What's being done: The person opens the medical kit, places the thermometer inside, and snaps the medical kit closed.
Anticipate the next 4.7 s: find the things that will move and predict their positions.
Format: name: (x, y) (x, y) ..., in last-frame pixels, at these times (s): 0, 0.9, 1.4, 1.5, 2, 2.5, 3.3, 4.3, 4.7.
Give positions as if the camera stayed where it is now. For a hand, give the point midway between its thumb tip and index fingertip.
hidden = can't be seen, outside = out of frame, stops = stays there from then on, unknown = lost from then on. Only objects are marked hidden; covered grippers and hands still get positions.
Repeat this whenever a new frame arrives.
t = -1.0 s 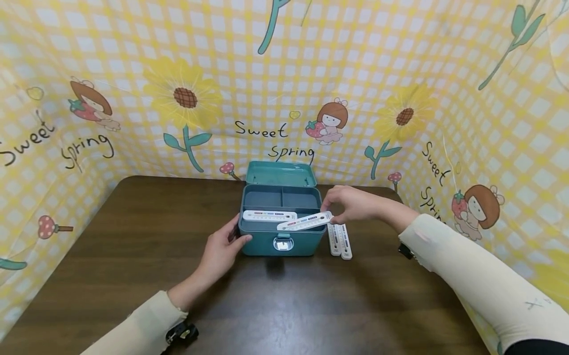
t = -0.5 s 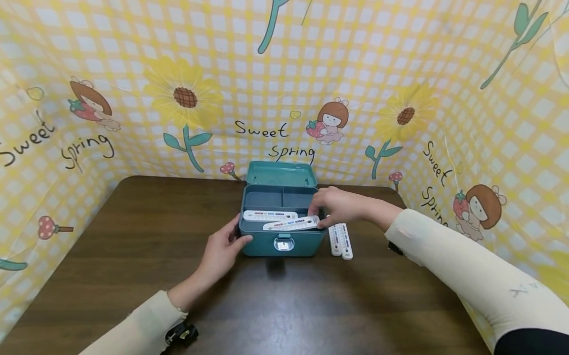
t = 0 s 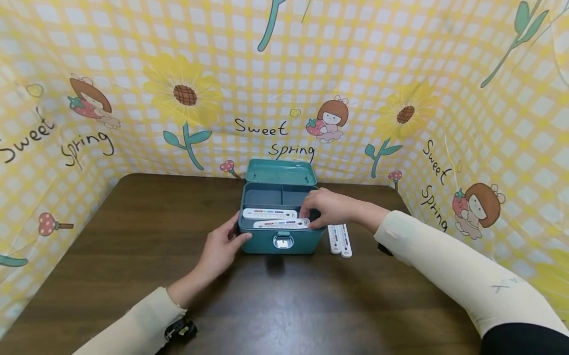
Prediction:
white thermometer case: (343, 240) (343, 240) (343, 240) (343, 240) (343, 240) (343, 240) (346, 236) (354, 233) (357, 219)
right hand: (294, 223) (286, 224) (287, 223) (288, 222) (321, 215) (337, 225) (333, 246) (351, 245) (353, 234)

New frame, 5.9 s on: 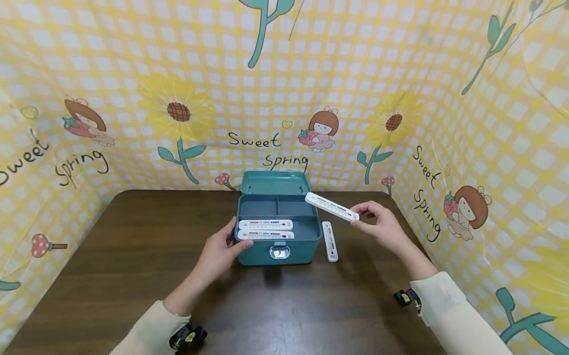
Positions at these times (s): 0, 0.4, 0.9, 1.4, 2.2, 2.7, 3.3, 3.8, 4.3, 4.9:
white thermometer case: (333, 207) (322, 215) (310, 217) (304, 221) (288, 218) (279, 219) (272, 220) (267, 221) stops
right hand: (341, 216) (333, 219) (321, 216) (314, 219) (298, 218) (290, 220) (284, 224) (281, 224) (278, 223) (290, 212)

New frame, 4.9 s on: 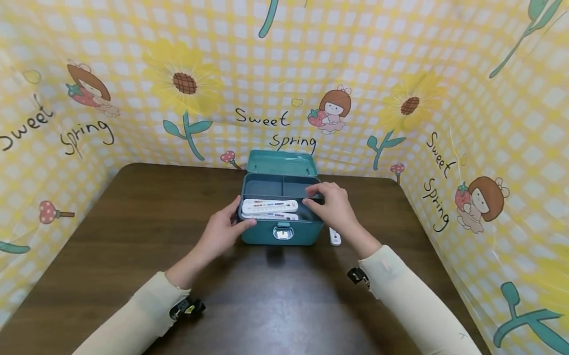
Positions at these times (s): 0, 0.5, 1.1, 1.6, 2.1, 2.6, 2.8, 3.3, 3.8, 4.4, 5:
white thermometer case: (334, 236) (334, 236) (334, 236) (334, 236) (340, 226) (338, 227) (339, 226) (341, 225) (349, 213) (354, 205) (353, 205)
right hand: (296, 196) (318, 197) (332, 217) (330, 229) (326, 235) (323, 240) (323, 238) (332, 235) (344, 224) (354, 216) (357, 213)

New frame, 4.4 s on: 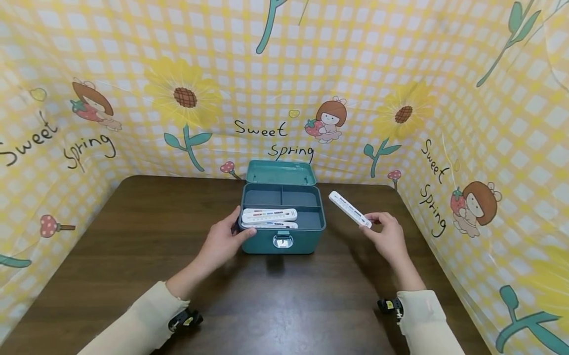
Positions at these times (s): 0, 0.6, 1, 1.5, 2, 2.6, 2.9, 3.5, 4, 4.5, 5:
white thermometer case: (350, 210) (349, 210) (345, 212) (334, 216) (320, 220) (311, 220) (303, 220) (294, 222) (286, 221) (280, 223) (276, 223)
right hand: (352, 222) (355, 219) (353, 217) (342, 217) (329, 219) (321, 220) (314, 220) (306, 220) (298, 222) (292, 223) (290, 223)

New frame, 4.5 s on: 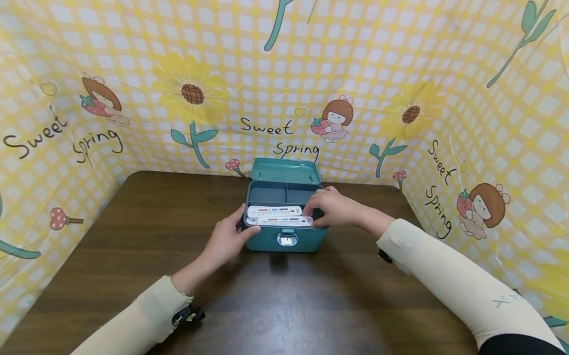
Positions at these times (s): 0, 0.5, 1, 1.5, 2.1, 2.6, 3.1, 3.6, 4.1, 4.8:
left hand: (244, 214) (244, 214) (244, 214) (244, 214) (246, 213) (241, 209) (240, 198) (239, 186) (240, 177) (245, 179)
right hand: (297, 221) (295, 222) (294, 222) (292, 222) (292, 221) (299, 216) (313, 200) (318, 189) (313, 182) (310, 184)

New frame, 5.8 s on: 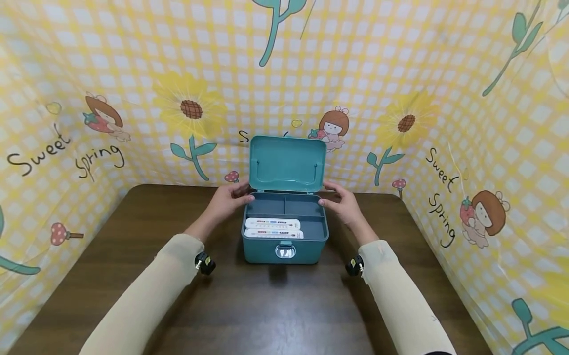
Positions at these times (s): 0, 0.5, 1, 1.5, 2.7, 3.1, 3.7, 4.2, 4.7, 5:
teal medical kit box: (285, 213) (286, 215) (287, 219) (287, 224) (287, 224) (285, 223) (285, 213) stops
left hand: (245, 187) (245, 189) (242, 194) (239, 194) (238, 208) (237, 212) (241, 210) (241, 212) stops
right hand: (310, 190) (313, 194) (315, 199) (322, 200) (319, 212) (317, 217) stops

